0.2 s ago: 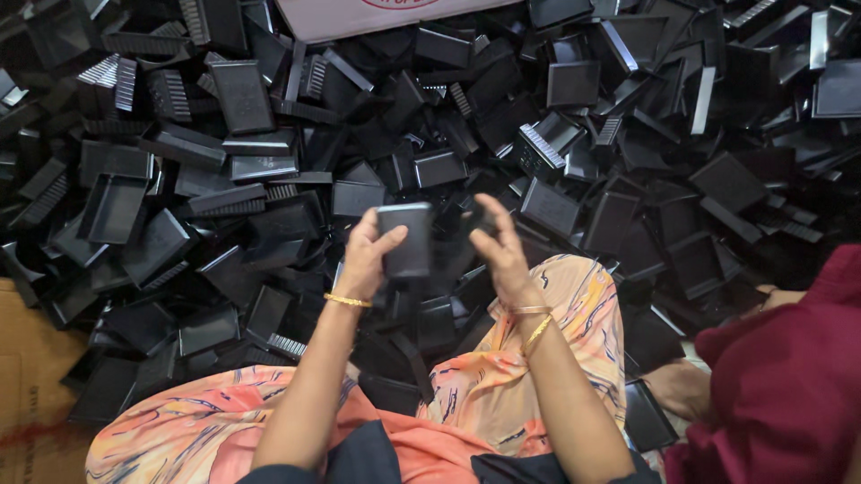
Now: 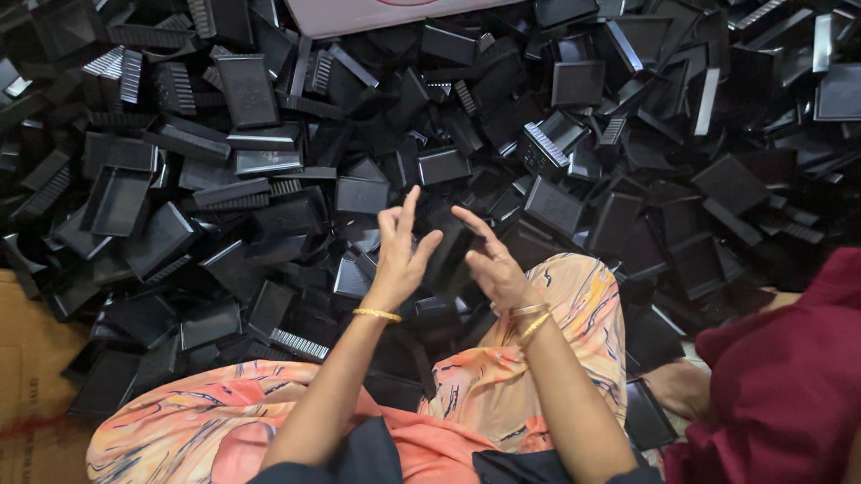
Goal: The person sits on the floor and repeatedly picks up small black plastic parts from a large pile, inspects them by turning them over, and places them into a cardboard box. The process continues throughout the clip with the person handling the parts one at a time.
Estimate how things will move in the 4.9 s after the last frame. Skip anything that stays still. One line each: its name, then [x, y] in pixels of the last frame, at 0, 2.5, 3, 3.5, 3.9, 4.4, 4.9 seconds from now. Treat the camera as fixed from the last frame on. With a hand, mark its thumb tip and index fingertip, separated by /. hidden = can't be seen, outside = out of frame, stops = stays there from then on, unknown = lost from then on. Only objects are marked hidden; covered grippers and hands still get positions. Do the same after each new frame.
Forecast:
black plastic case half: [451, 255] [576, 164] hidden hidden hidden hidden hidden
right hand: [466, 257]/[457, 211] [567, 177]/[579, 183] [522, 50]/[517, 16] outside [537, 28]/[493, 9] [556, 33]/[511, 22] [620, 41]/[590, 36]

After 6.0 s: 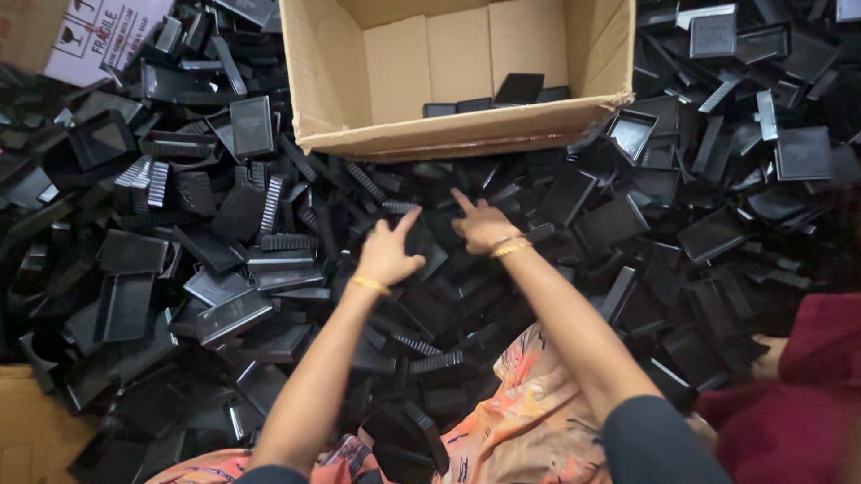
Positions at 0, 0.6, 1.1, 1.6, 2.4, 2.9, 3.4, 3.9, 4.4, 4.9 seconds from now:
ribbed black plastic case: hidden [357, 329] [432, 343] [433, 347] [476, 78] stops
black plastic case half: hidden hidden hidden hidden [454, 226] [530, 311] [517, 319] [479, 319] [489, 329] [459, 346]
left hand: [417, 259]/[409, 212] [353, 331]/[337, 329] [435, 384]/[418, 340] [415, 362]/[403, 323] [382, 229]/[376, 204] [367, 263]/[365, 243] [346, 320]/[345, 298] [327, 273]/[308, 250] [342, 300]/[340, 270] [384, 313]/[389, 298]
right hand: [470, 243]/[461, 231] [444, 316]/[435, 295] [444, 387]/[451, 291] [442, 357]/[436, 319] [447, 251]/[450, 205] [540, 312]/[546, 270] [519, 324]/[524, 274] [491, 315]/[482, 273] [500, 326]/[495, 286] [478, 318]/[456, 291]

